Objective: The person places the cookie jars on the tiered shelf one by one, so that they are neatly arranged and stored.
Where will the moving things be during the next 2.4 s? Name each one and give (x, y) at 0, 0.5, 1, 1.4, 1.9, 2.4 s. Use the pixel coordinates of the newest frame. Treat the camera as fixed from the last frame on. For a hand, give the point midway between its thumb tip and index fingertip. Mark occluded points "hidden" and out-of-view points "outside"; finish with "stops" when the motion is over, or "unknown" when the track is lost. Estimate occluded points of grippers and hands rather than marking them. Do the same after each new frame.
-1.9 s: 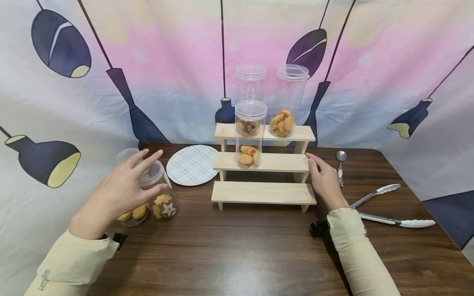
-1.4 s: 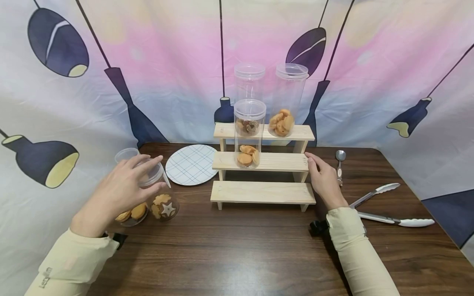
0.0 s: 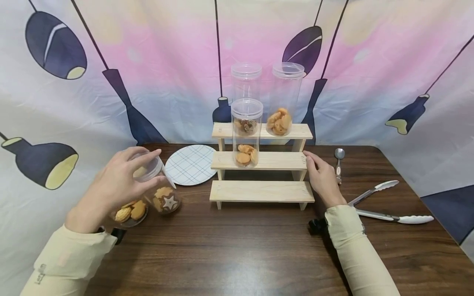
clear jar with star cookie: (159, 187) (174, 186) (209, 182) (245, 173) (287, 156) (290, 141)
left hand: (154, 167) (171, 165) (211, 159) (253, 152) (304, 134) (307, 119)

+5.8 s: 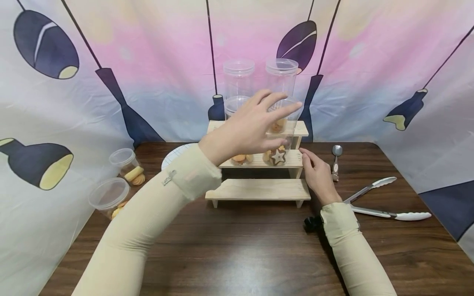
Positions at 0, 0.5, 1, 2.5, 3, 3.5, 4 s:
short wide clear jar of yellow cookies: (113, 200) (113, 200) (113, 200) (122, 202) stops

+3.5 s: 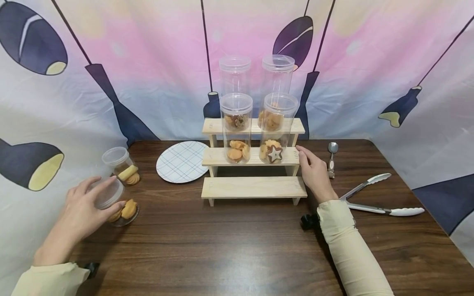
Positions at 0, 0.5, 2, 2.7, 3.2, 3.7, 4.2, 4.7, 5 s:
short wide clear jar of yellow cookies: (116, 202) (117, 202) (143, 186) (182, 175) (213, 173) (231, 176) (239, 176) stops
left hand: (112, 190) (113, 191) (140, 178) (182, 169) (213, 167) (236, 174) (244, 174) stops

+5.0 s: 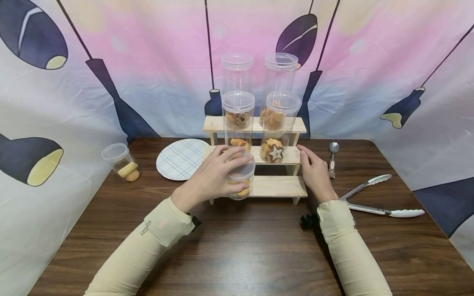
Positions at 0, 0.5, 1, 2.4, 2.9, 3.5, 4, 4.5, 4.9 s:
left hand: (245, 172) (245, 172) (246, 172) (151, 142) (125, 146) (124, 151) stops

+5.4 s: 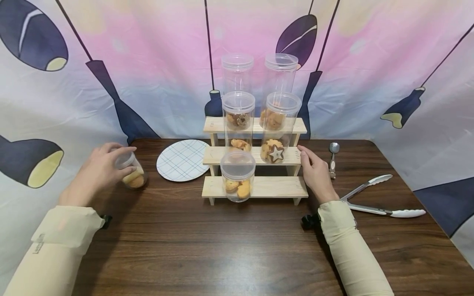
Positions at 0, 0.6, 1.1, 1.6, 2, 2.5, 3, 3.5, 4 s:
small clear jar with wafer roll and biscuits: (130, 170) (151, 181) (179, 193) (208, 202) (239, 213) (267, 200) (280, 180) (279, 175) (278, 176)
left hand: (128, 159) (151, 175) (179, 190) (210, 204) (245, 218) (273, 209) (286, 188) (286, 180) (285, 177)

